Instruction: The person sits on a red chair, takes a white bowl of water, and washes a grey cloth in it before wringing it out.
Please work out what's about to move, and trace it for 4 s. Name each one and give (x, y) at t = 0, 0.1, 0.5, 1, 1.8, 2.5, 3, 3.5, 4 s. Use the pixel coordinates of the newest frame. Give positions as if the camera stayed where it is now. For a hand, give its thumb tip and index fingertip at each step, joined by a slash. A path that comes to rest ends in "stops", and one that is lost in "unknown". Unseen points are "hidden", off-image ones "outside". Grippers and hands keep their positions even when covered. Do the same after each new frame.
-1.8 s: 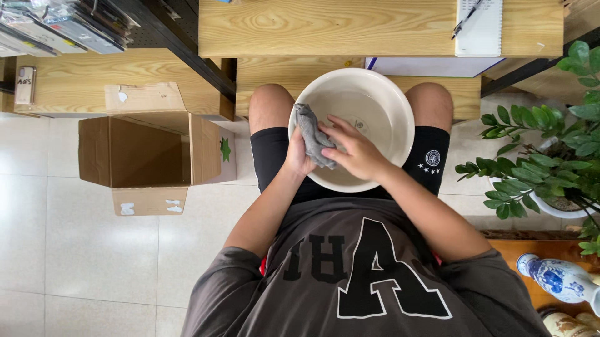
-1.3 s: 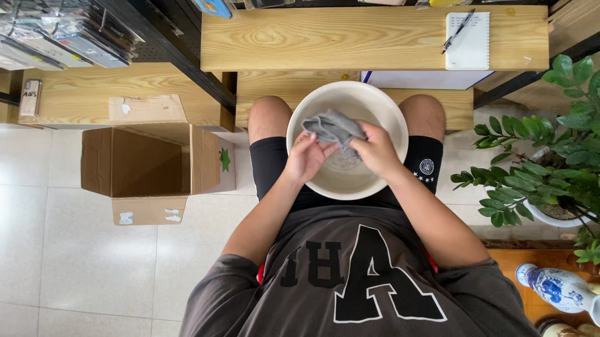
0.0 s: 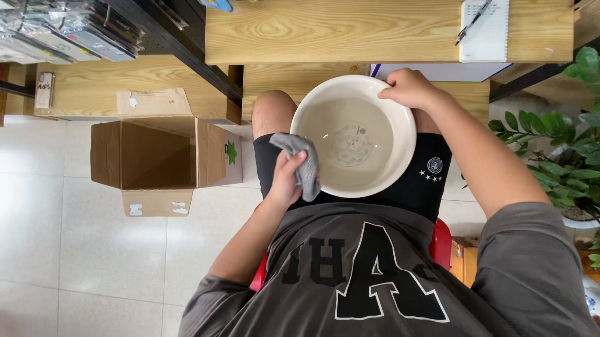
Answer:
grey cloth: (302, 163) (283, 183) (300, 201) (290, 186) (321, 116) (285, 121) (310, 112) (322, 116) (323, 121)
white plastic bowl: (353, 136) (352, 136) (353, 137) (363, 121) (475, 104) (454, 145) (449, 165) (447, 169) (450, 163)
left hand: (306, 158)/(310, 155) (292, 173)/(295, 171) (305, 192)/(312, 187) (296, 183)/(302, 167) (321, 101)/(337, 89) (276, 109)/(288, 107) (307, 103)/(314, 103) (322, 105)/(331, 106) (326, 112)/(333, 116)
right hand: (375, 100)/(384, 97) (377, 100)/(383, 99) (374, 105)/(376, 103) (404, 97)/(405, 88) (502, 155)/(521, 142) (463, 178)/(479, 172) (451, 196)/(461, 191) (448, 199)/(453, 191) (458, 188)/(454, 186)

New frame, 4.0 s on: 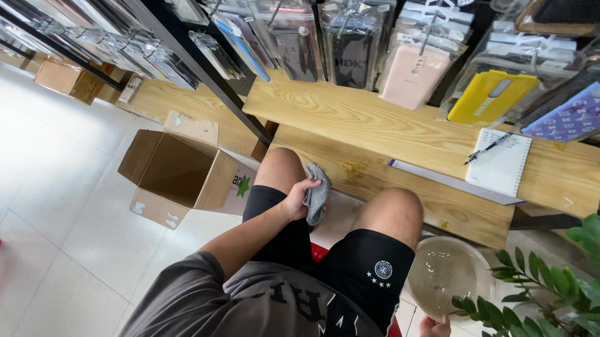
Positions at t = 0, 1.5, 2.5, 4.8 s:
grey cloth: (317, 193) (301, 201) (291, 204) hidden
white plastic bowl: (448, 278) (437, 291) stops
left hand: (322, 185)/(329, 192) (295, 201)/(285, 189) (238, 156)/(248, 163) unknown
right hand: (450, 310)/(447, 307) (315, 206)/(327, 189) (345, 239)/(350, 214) unknown

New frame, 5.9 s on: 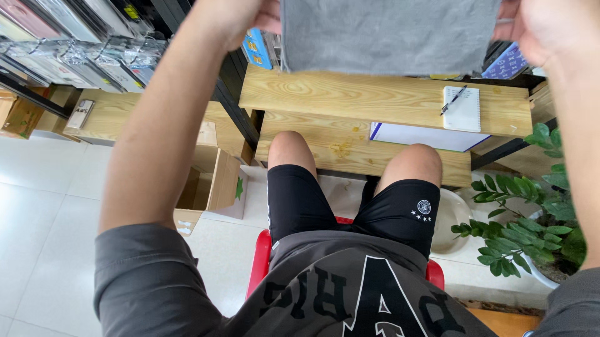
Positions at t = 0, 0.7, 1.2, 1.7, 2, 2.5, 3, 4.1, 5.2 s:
grey cloth: (386, 33) (356, 149) (354, 145) (349, 164) (348, 166) (339, 169) (371, 148) (358, 166) (362, 162)
right hand: outside (364, 138)/(364, 136) (392, 166)/(366, 144) (366, 165)/(376, 153) (366, 172)/(375, 149) (356, 178)/(366, 173) (407, 136)/(375, 138) (362, 154)/(356, 145) (378, 157)/(367, 158)

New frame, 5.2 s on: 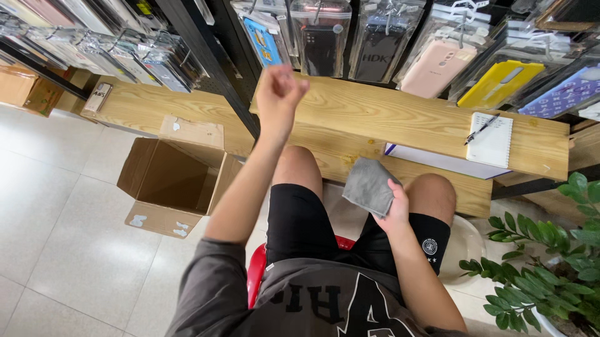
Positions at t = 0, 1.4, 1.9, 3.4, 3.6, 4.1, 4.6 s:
grey cloth: (370, 185) (356, 192) stops
stack of packaged phone cases with yellow labels: hidden (318, 5) (324, 48) (348, 113) stops
left hand: (307, 87)/(294, 74) outside (320, 37)/outside (357, 89)/(351, 76) unknown
right hand: (388, 183)/(377, 181) (370, 188)/(359, 187) (370, 189)/(363, 188) (366, 187)/(363, 188) (365, 188)/(358, 188) stops

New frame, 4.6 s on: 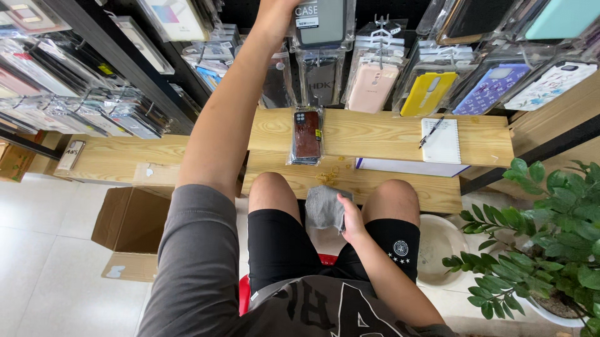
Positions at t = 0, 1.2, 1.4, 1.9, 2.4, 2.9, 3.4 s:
grey cloth: (326, 207) (328, 208) (325, 207) (329, 207) (329, 204) (333, 205) (347, 198)
stack of packaged phone cases with grey-green front case: (322, 21) (254, 111) (254, 153) (262, 132) stops
single packaged brown phone case: hidden hidden hidden hidden hidden (302, 129) (304, 159)
left hand: outside (249, 126)/(253, 110) (252, 152)/(252, 158) (266, 126)/(249, 125) (287, 152)/(276, 142) (307, 149)/(287, 136) (314, 179)/(292, 159)
right hand: (339, 197)/(329, 200) (340, 200)/(331, 202) (337, 200)/(329, 201) (341, 200)/(336, 200) (339, 197)/(335, 198) (345, 196)/(339, 198) (352, 199)/(357, 191)

